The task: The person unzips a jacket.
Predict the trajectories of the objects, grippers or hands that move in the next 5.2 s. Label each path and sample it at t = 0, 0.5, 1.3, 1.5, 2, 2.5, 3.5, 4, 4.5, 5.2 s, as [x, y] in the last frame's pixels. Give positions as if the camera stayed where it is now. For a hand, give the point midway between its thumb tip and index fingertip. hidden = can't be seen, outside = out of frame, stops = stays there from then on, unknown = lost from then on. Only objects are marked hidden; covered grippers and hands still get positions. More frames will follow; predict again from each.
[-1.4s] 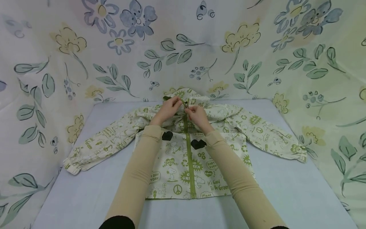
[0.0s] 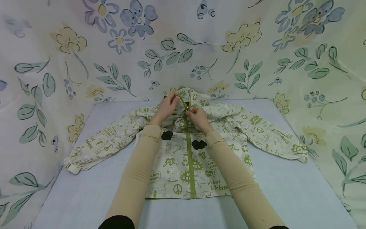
left hand: [179, 98] [177, 96] [173, 93] [172, 92] [169, 90] [167, 88] [166, 87] [166, 87] [161, 82] [185, 114]
right hand: [187, 115] [188, 116] [187, 118] [186, 119] [186, 121] [187, 124] [186, 127] [186, 130] [187, 131] [189, 131]

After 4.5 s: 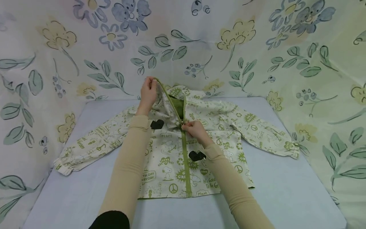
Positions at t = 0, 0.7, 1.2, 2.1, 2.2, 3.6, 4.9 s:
left hand: [155, 80] [180, 112] [178, 115] [179, 112] [179, 111] [170, 99] [169, 98]
right hand: [182, 130] [184, 130] [185, 128] [184, 125] [184, 125] [185, 131] [187, 140]

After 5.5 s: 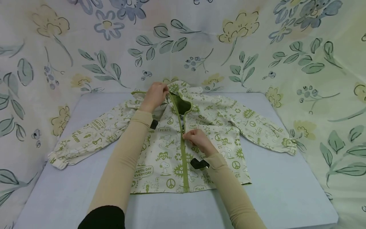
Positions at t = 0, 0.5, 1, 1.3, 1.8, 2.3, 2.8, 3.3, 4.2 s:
left hand: [168, 92] [166, 92] [164, 92] [163, 92] [162, 92] [161, 90] [160, 90] [181, 122] [178, 140]
right hand: [187, 139] [187, 142] [186, 147] [187, 149] [186, 154] [185, 156] [185, 157] [187, 158] [188, 155]

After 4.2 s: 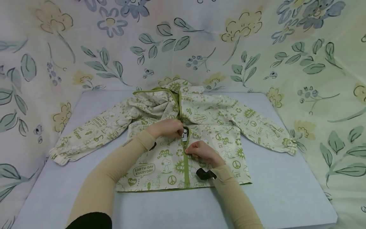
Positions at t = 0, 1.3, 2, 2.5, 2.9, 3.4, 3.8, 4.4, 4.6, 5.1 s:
left hand: [179, 138] [178, 134] [175, 132] [173, 129] [172, 126] [170, 124] [173, 129] [185, 145] [185, 145] [183, 142]
right hand: [189, 153] [189, 154] [191, 157] [191, 159] [192, 160] stops

